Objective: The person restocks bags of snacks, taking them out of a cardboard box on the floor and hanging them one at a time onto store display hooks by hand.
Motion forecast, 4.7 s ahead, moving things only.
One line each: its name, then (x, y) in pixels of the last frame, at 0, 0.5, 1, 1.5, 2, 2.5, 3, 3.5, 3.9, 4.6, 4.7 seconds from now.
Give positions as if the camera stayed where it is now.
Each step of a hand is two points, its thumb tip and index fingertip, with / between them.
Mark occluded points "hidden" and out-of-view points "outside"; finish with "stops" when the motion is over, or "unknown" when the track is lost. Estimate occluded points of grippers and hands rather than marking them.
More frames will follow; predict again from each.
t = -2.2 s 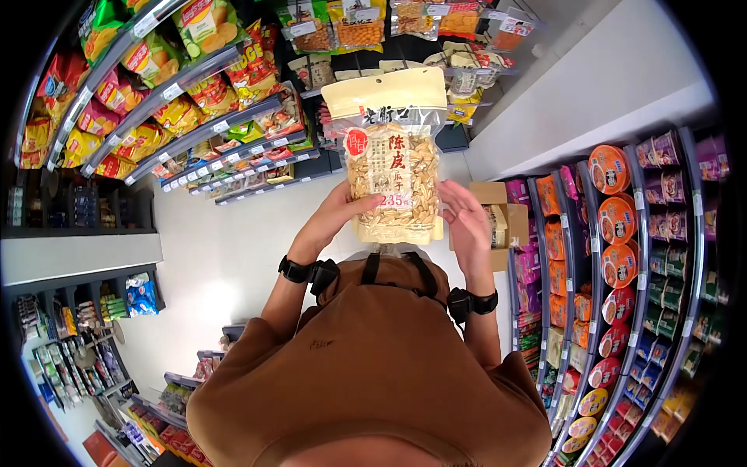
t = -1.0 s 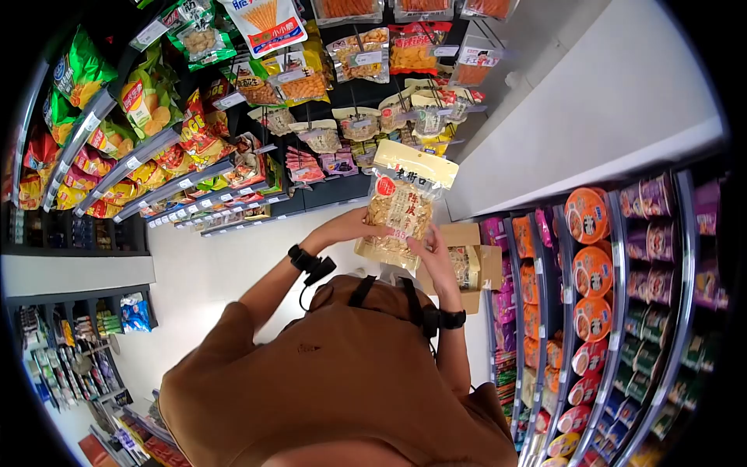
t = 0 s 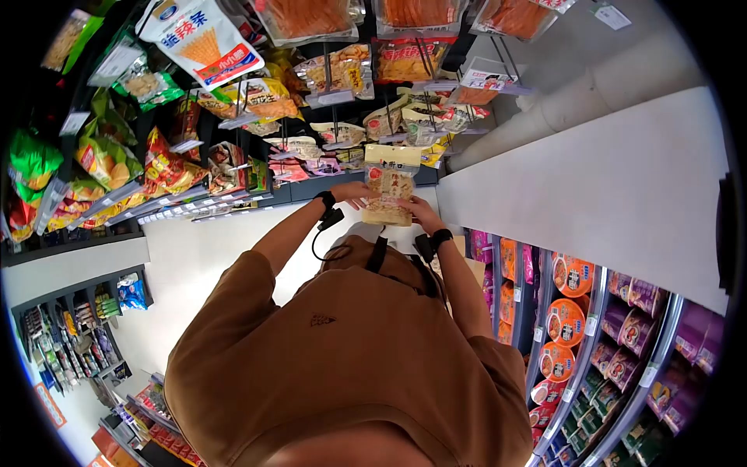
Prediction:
cream bag of sunflower seeds: (390, 184) (391, 169) (389, 168) (389, 149) (385, 147) (383, 139) (388, 125) stops
left hand: (380, 190)/(373, 191) (377, 173)/(371, 176) (377, 166)/(370, 171) (379, 149)/(371, 152) (377, 151)/(363, 147) (377, 150)/(365, 148) (383, 169)/(382, 174) (402, 208)/(397, 208) (391, 270)/(386, 267) (418, 292)/(414, 288) (424, 289)/(421, 285)
right hand: (400, 198)/(399, 196) (400, 181)/(401, 173) (399, 175)/(401, 168) (398, 152)/(401, 148) (399, 144)/(402, 150) (394, 150)/(407, 146) (399, 161)/(400, 159) (417, 225)/(414, 222) (414, 314)/(411, 310) (403, 320)/(400, 316) (408, 314)/(405, 310)

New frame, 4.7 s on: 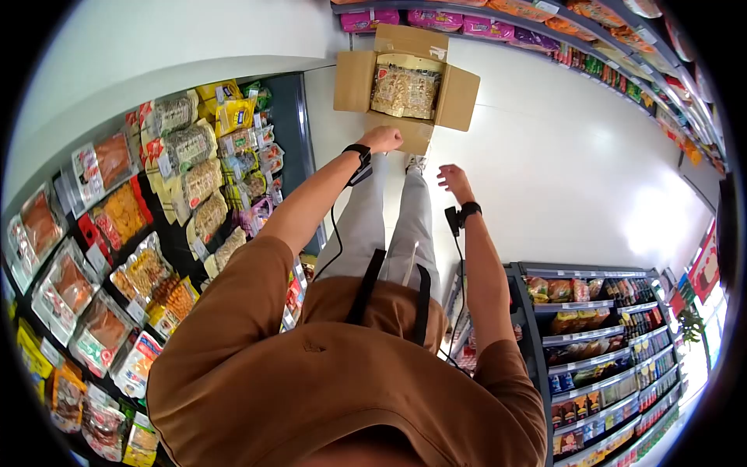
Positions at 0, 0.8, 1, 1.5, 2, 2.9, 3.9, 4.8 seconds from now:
cream bag of sunflower seeds: (423, 90) (418, 87) (418, 87) (392, 89) (427, 106) (274, 301) (268, 391) (376, 350)
left hand: (401, 140)/(397, 140) (368, 111)/(365, 111) (374, 110)/(372, 109) (369, 116)/(367, 115) (385, 121)/(381, 120) (267, 370)/(258, 344) (288, 428)/(272, 412) outside/(343, 464)
right hand: (443, 165)/(438, 164) (399, 107)/(405, 99) (396, 103)/(404, 99) (395, 103)/(398, 105) (429, 132)/(431, 133) (328, 371)/(331, 368) (303, 425)/(276, 426) (407, 418)/(373, 397)

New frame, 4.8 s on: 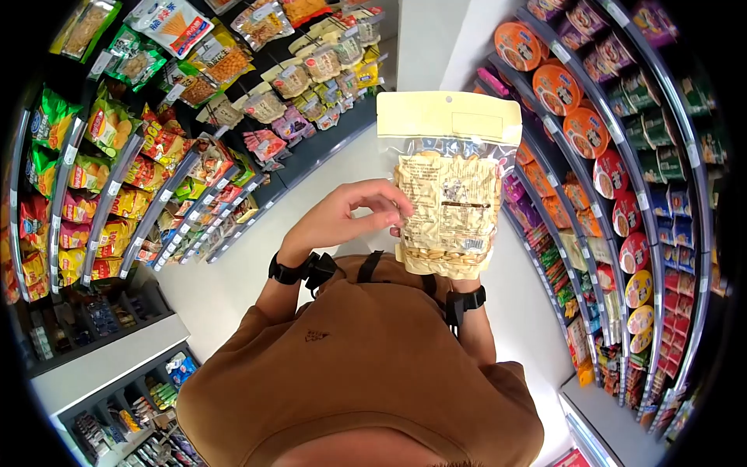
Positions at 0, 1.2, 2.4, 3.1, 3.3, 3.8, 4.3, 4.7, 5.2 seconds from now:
cream bag of sunflower seeds: (448, 187) hidden (380, 142) (309, 100) (312, 95) (314, 71) (346, 41) (360, 46) (355, 55)
left hand: (397, 215)/(406, 210) (396, 194)/(402, 196) (346, 183)/(344, 159) (304, 127)/(309, 115) (308, 120)/(310, 110) (313, 84)/(314, 84) (348, 55)/(346, 56) (347, 39)/(340, 24) (356, 74)/(348, 65)

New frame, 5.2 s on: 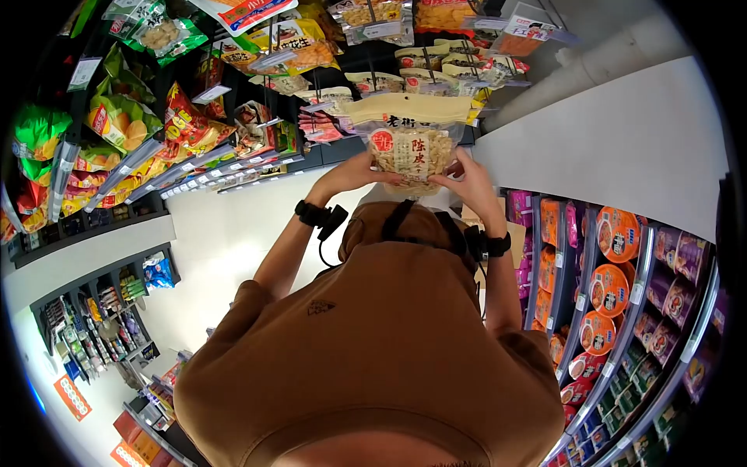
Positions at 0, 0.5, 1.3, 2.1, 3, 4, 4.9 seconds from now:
cream bag of sunflower seeds: (411, 142) (399, 152) (388, 132) (386, 129) (383, 105) (377, 87) (377, 87)
left hand: (397, 175)/(398, 144) (395, 167)/(393, 165) (373, 136)/(372, 138) (367, 134)/(369, 136) (361, 114)/(358, 114) (368, 119)/(369, 118) (420, 195)/(416, 195)
right hand: (433, 175)/(454, 164) (418, 169)/(430, 163) (399, 141)/(411, 137) (395, 136)/(407, 133) (389, 111)/(401, 108) (401, 132)/(398, 134) (430, 219)/(426, 218)

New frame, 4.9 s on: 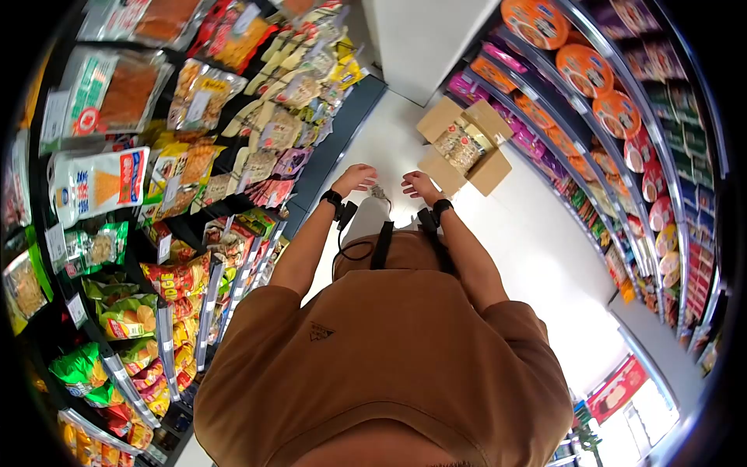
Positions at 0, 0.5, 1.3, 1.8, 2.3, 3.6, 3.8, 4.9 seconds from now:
left hand: (375, 166)/(376, 168) (472, 185)/(468, 188) (457, 157)/(455, 160) (453, 155)/(450, 154) (446, 161)/(443, 162) (459, 157)/(456, 159) (467, 157)/(463, 160) (452, 233)/(449, 230)
right hand: (405, 172)/(403, 174) (492, 197)/(486, 199) (482, 169)/(479, 172) (472, 170)/(469, 173) (466, 165)/(463, 169) (479, 166)/(476, 169) (487, 173)/(484, 176) (499, 200)/(489, 183)

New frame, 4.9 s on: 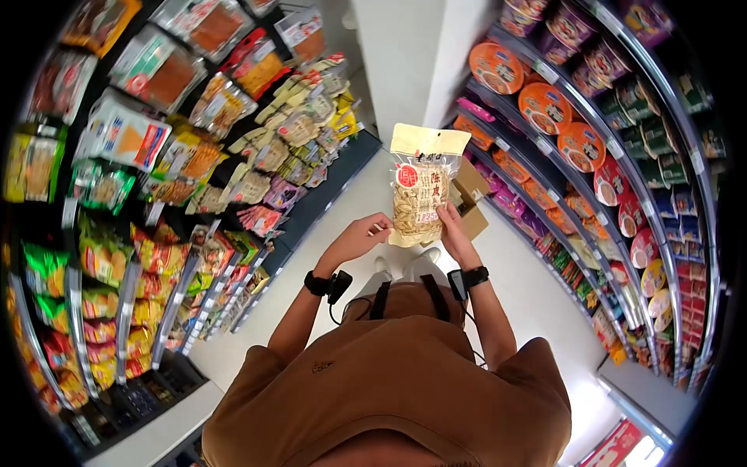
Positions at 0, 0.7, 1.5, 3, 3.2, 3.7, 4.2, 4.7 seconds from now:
cream bag of sunflower seeds: (421, 187) (276, 263) (248, 289) (337, 281) (327, 283) (317, 285) (346, 258) (356, 229)
left hand: (389, 229)/(388, 228) (298, 328)/(290, 293) (283, 337)/(272, 311) (292, 346)/(288, 335) (287, 349)/(285, 338) (283, 343)/(282, 334) (296, 326)/(294, 312) (362, 269)/(352, 241)
right hand: (440, 205)/(434, 194) (315, 299)/(310, 269) (309, 327)/(300, 289) (352, 297)/(307, 309) (344, 294)/(300, 316) (337, 295)/(297, 315) (363, 276)/(322, 283) (378, 265)/(383, 221)

